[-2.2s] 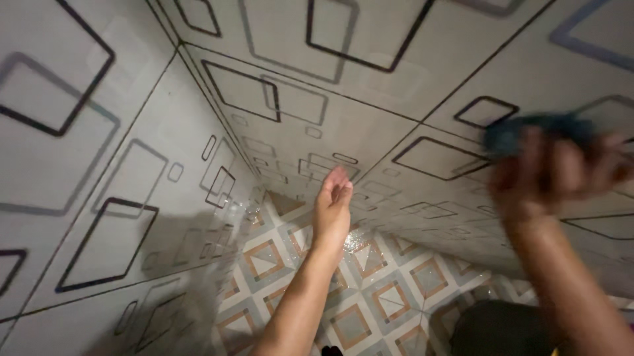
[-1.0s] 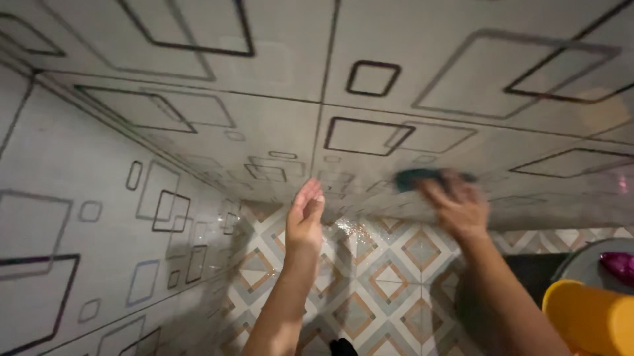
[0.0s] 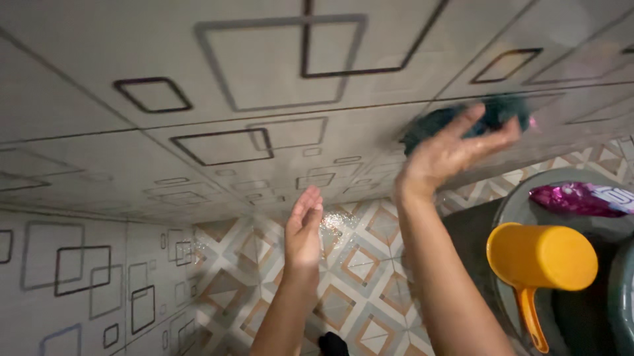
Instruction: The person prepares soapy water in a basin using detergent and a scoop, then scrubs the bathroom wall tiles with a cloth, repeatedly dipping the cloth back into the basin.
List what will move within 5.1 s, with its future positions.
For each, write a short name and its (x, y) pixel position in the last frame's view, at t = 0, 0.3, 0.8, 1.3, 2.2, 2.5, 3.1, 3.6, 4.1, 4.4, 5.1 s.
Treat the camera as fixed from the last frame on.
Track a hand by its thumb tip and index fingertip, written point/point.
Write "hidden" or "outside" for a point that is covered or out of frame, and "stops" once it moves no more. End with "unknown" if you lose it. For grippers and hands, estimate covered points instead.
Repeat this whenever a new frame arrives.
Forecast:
teal scrubbing cloth: (466, 121) (464, 133) (399, 189) (466, 266) (545, 209) (573, 64) (528, 130) (505, 156) outside (508, 160) (539, 162)
left hand: (317, 206)/(313, 189) (330, 211)/(326, 192) (351, 217)/(347, 199) (410, 227)/(398, 203) (472, 162)/(455, 134) (470, 140)/(450, 115) (499, 141)/(478, 122) (544, 143)/(523, 125) (560, 148)/(540, 129) (572, 150)/(551, 132) (593, 158)/(573, 140)
right hand: (479, 120)/(497, 123) (479, 135)/(495, 136) (413, 172)/(405, 174) (491, 247)/(459, 237) (585, 187)/(568, 169) (576, 56)/(579, 57) (567, 120)/(559, 122) (542, 147)/(541, 149) outside (547, 155)/(538, 153) (570, 160)/(557, 158)

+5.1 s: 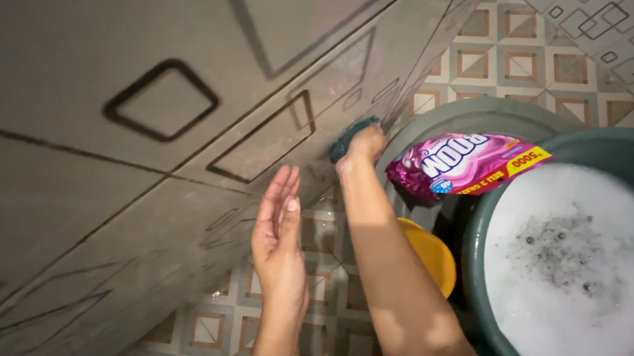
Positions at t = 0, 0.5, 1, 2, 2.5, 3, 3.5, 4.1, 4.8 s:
teal scrubbing cloth: (352, 138) (424, 47) (324, 174) (373, 110) (366, 137) (389, 112) (295, 172) (291, 174) (317, 156)
left hand: (293, 198)/(285, 169) (316, 189)/(308, 161) (311, 197)/(304, 171) (302, 208)/(296, 185) (317, 206)/(312, 184) (306, 215)/(301, 192) (256, 233)/(254, 209) (239, 250)/(234, 225) (219, 267)/(217, 240)
right hand: (375, 124)/(369, 122) (451, 31)/(472, 7) (355, 143)/(347, 137) (392, 103)/(393, 92) (396, 116)/(383, 113) (405, 107)/(396, 102) (311, 173)/(319, 159) (310, 167)/(310, 154) (333, 143)/(326, 136)

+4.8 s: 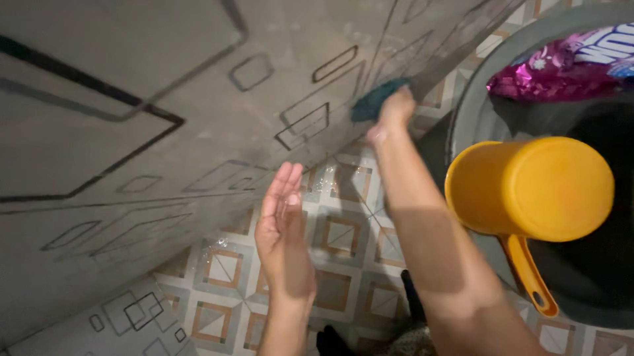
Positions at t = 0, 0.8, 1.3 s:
teal scrubbing cloth: (378, 100) (310, 97) (259, 116)
left hand: (293, 195)/(285, 166) (270, 214)/(264, 185) (241, 271)/(230, 240)
right hand: (404, 83)/(391, 77) (301, 113)/(317, 106) (275, 97)/(271, 77)

